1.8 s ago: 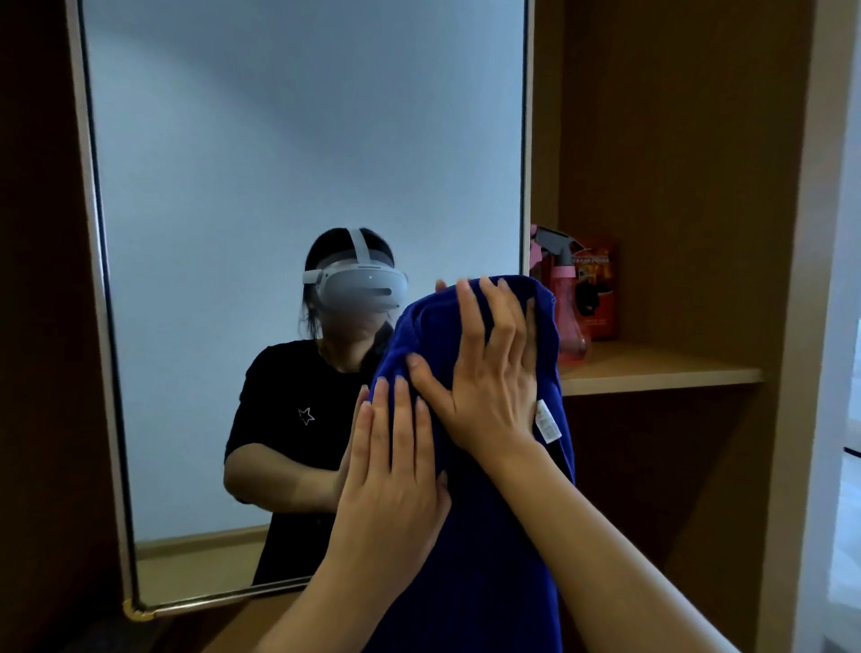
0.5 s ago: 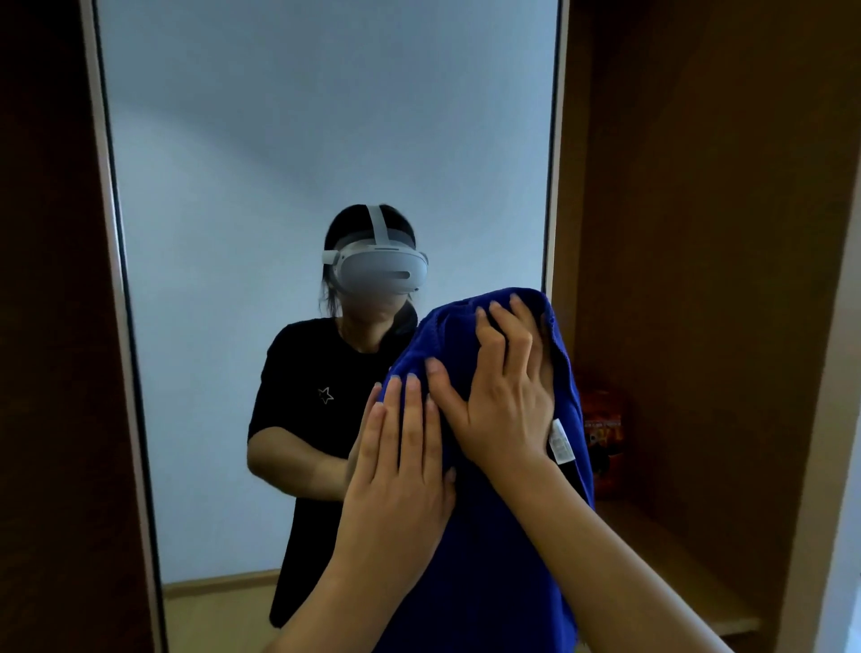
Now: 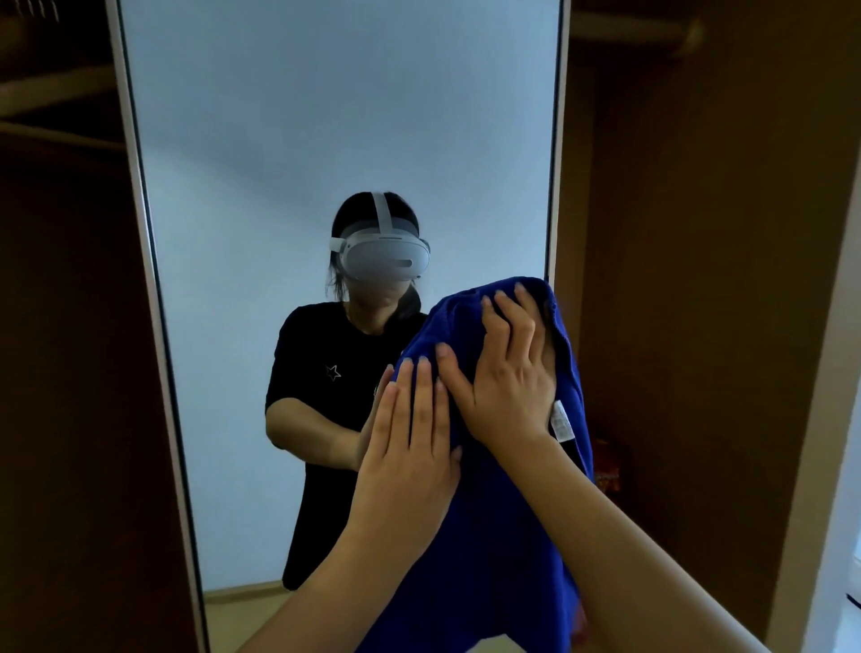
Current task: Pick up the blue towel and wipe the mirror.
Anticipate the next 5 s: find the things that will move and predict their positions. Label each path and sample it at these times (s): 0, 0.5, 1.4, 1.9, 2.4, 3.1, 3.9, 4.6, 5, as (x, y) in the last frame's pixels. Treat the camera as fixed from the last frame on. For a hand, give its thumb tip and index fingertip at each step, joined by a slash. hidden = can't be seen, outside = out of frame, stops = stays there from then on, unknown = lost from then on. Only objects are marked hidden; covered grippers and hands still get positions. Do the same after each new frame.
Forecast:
blue towel: (484, 485) (495, 316) (489, 219) (535, 212) (544, 226) (562, 237) (571, 303) (555, 292) (555, 301)
left hand: (453, 431)/(427, 368) (466, 251)/(431, 182) (465, 117)/(459, 36) (511, 130)/(523, 51) (536, 133)/(505, 85) (576, 152)/(533, 80) (572, 287)/(539, 207) (548, 235)/(521, 148) (550, 245)/(520, 164)
right hand: (445, 339)/(490, 299) (447, 147)/(492, 113) (511, 3)/(518, 9) (548, 11)/outside (571, 13)/outside (562, 40)/outside (537, 167)/(565, 105) (543, 95)/(569, 33) (538, 111)/(569, 46)

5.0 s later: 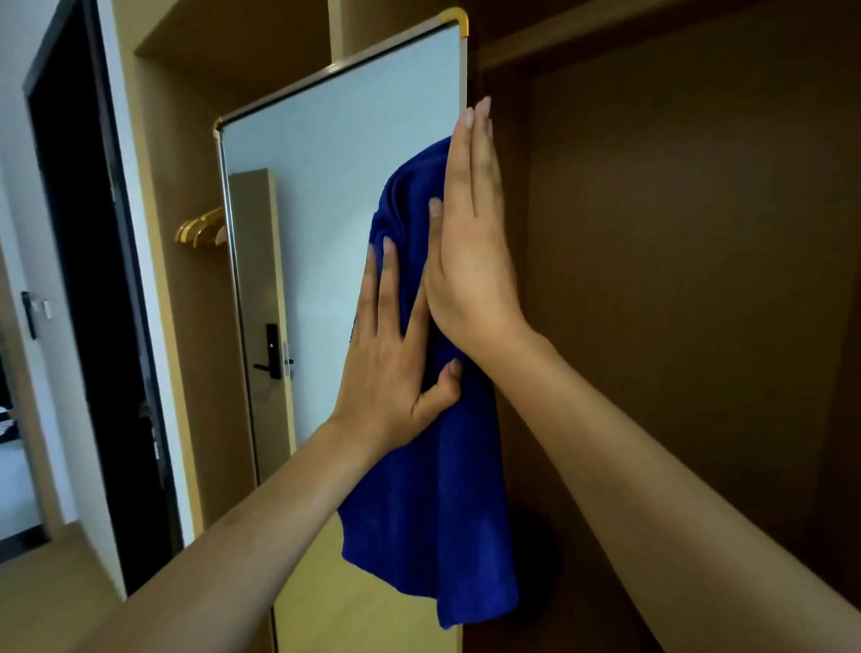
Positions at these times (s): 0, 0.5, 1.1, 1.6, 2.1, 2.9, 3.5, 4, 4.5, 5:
blue towel: (441, 411) (432, 524) (432, 475) (434, 476) (432, 542) (437, 483) (435, 555) (435, 627) outside outside
left hand: (463, 343)/(426, 255) (465, 460)/(431, 371) (465, 409)/(429, 320) (466, 444)/(433, 354) (467, 513)/(435, 420) (479, 466)/(430, 363) (478, 540)/(429, 436) (478, 608)/(431, 505) outside/(433, 582) outside
right hand: (440, 197)/(477, 111) (441, 328)/(472, 257) (444, 267)/(473, 195) (447, 308)/(478, 242) (445, 385)/(477, 326) (444, 318)/(485, 257) (446, 401)/(482, 345) (443, 474)/(480, 419) (445, 552)/(481, 502) (445, 633)/(480, 582)

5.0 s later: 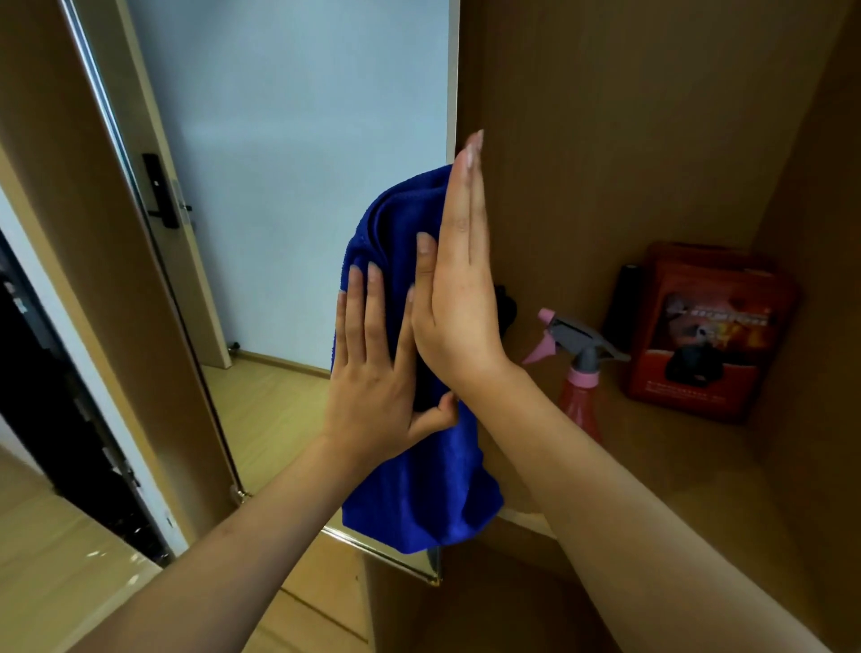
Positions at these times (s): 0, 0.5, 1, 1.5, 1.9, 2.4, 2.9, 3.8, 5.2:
blue towel: (425, 384) (427, 449) (429, 482) (429, 490) (425, 436) (431, 484) (430, 464) (429, 559) (443, 612)
left hand: (465, 376)/(410, 275) (462, 435)/(412, 355) (452, 461)/(413, 397) (450, 467)/(413, 404) (454, 418)/(414, 339) (454, 468)/(415, 399) (456, 453)/(416, 380) (438, 522)/(418, 466) (436, 567)/(424, 514)
right hand: (427, 225)/(473, 152) (432, 315)/(467, 259) (429, 366)/(467, 314) (427, 374)/(466, 319) (427, 298)/(471, 231) (424, 368)/(464, 311) (427, 344)/(468, 284) (432, 435)/(458, 373) (433, 487)/(461, 430)

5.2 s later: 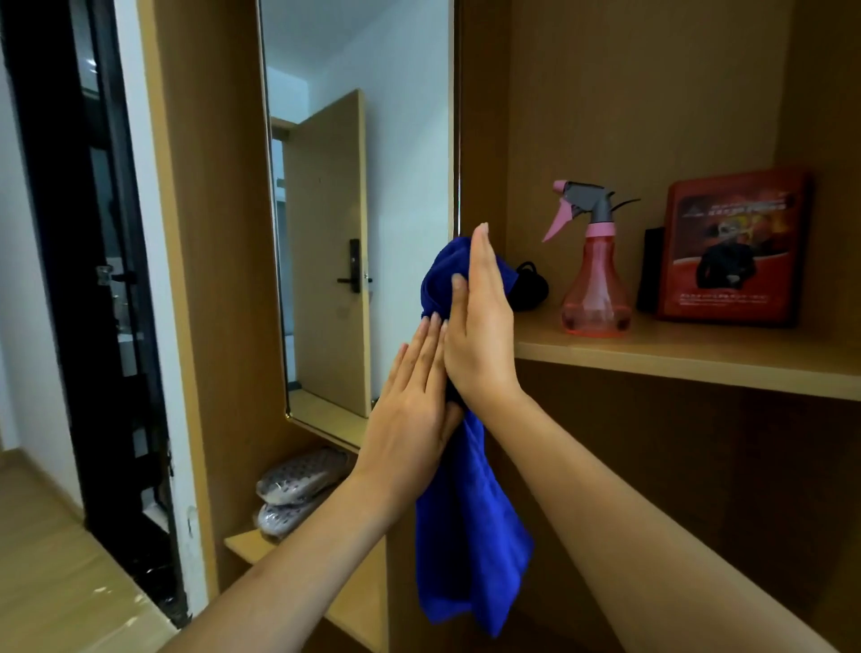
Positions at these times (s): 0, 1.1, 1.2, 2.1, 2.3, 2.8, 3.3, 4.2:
blue towel: (464, 438) (456, 509) (455, 514) (451, 538) (447, 537) (456, 555) (410, 529) (406, 492)

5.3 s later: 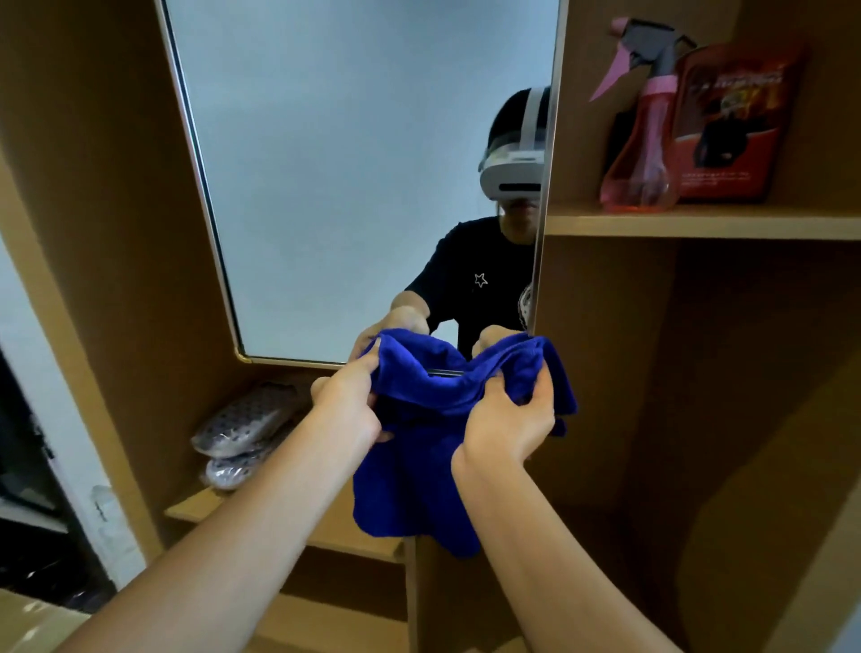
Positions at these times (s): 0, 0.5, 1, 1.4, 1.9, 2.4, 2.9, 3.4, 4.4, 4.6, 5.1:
blue towel: (428, 431) (382, 432) (407, 437) (334, 429) (260, 409) (262, 379) (247, 373) (245, 369) (261, 377) (257, 361) (239, 339)
left hand: (394, 343)/(370, 355) (365, 352)/(348, 365) (403, 355)/(391, 366) (334, 359)/(315, 361) (247, 353)/(240, 345) (236, 306)/(238, 288) (216, 305)/(222, 259) (238, 323)/(212, 262) (247, 308)/(230, 271) (240, 298)/(224, 257) (229, 269)/(206, 223)
right hand: (498, 370)/(539, 352) (427, 373)/(423, 371) (456, 374)/(456, 366) (381, 366)/(376, 365) (302, 359)/(307, 349) (298, 352)/(319, 340) (287, 361)/(285, 366) (267, 356)/(266, 340) (309, 374)/(281, 325) (301, 370)/(277, 321) (284, 361)/(253, 306)

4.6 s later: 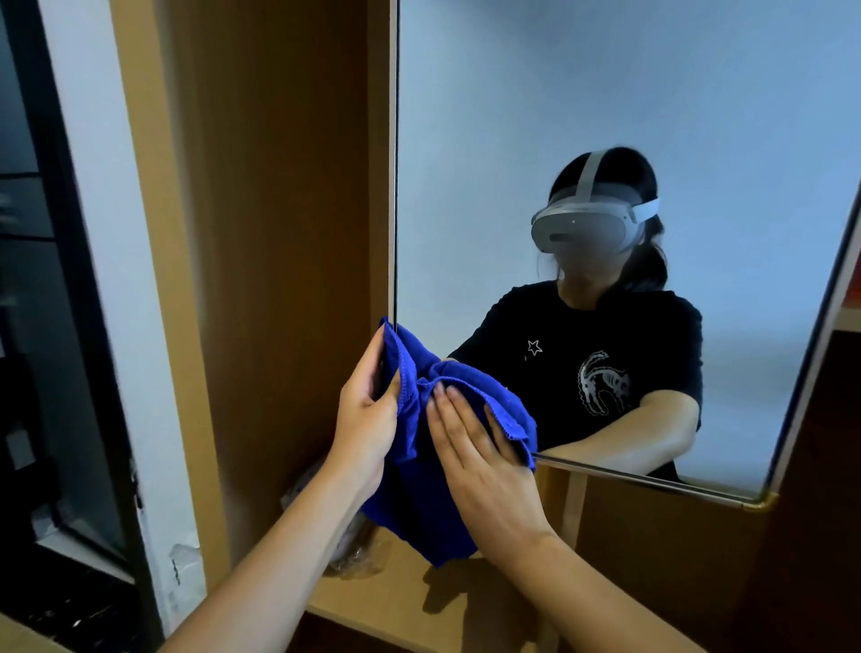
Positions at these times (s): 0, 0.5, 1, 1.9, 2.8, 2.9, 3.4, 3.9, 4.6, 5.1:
blue towel: (420, 442) (410, 417) (415, 459) (397, 430) (402, 360) (395, 352) (398, 242) (407, 75) outside outside
left hand: (406, 367)/(389, 321) (401, 336)/(383, 285) (409, 379)/(390, 335) (388, 315)/(400, 291) (387, 239)/(402, 217) (382, 225)/(408, 207) (385, 115)/(411, 97) outside outside outside
right hand: (466, 455)/(442, 396) (450, 444)/(440, 384) (456, 448)/(441, 394) (412, 391)/(408, 326) (413, 318)/(411, 246) (407, 303)/(408, 231) (407, 210)/(408, 129) (416, 84)/outside outside outside

